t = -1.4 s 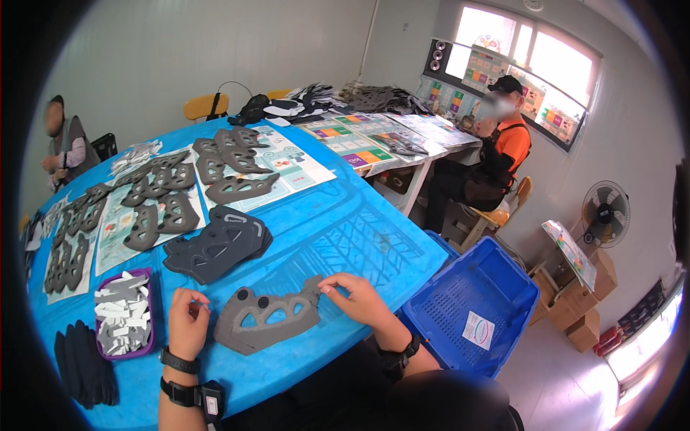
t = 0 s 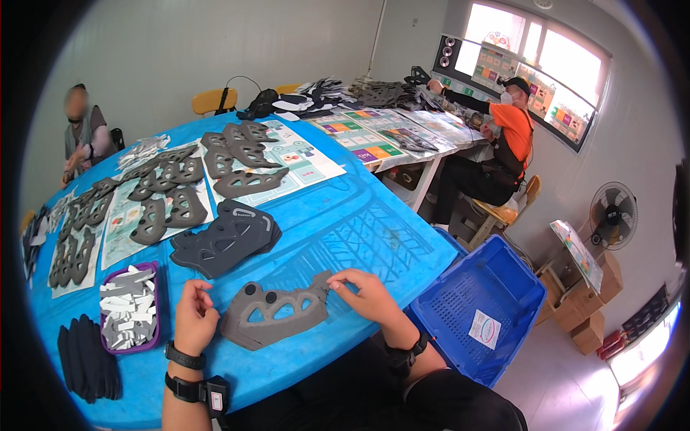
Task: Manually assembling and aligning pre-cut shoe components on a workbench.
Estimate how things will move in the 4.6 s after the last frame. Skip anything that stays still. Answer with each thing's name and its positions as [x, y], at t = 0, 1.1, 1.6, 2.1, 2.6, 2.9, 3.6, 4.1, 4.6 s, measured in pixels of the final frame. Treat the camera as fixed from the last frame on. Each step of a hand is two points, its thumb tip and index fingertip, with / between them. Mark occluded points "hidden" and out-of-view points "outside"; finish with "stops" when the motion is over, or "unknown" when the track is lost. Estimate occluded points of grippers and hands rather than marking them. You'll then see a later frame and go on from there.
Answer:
left hand: [212, 310]/[209, 287] [215, 307]/[209, 286] [214, 306]/[210, 285] [218, 308]/[212, 289] [217, 308]/[211, 290] [230, 304]/[222, 287] [229, 306]/[223, 285] [226, 308]/[222, 287] [204, 307]/[208, 284]
right hand: [333, 284]/[330, 279] [339, 278]/[340, 253] [327, 292]/[325, 280] unknown

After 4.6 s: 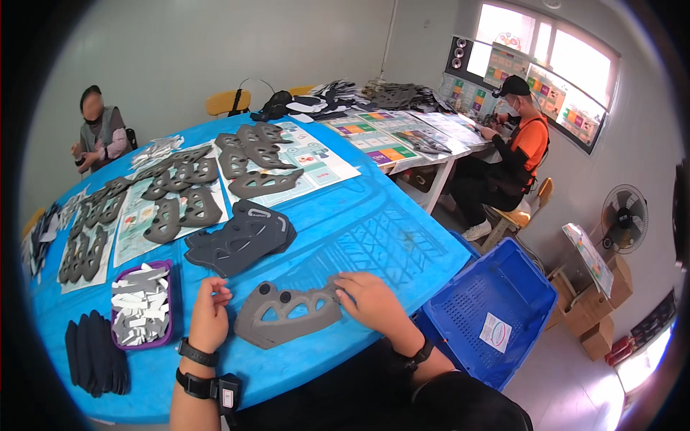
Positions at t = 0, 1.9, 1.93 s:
left hand: [218, 305]/[223, 283] [225, 306]/[231, 298] [225, 306]/[231, 298]
right hand: [341, 292]/[339, 281] [430, 220]/[433, 227] [431, 220]/[433, 227]

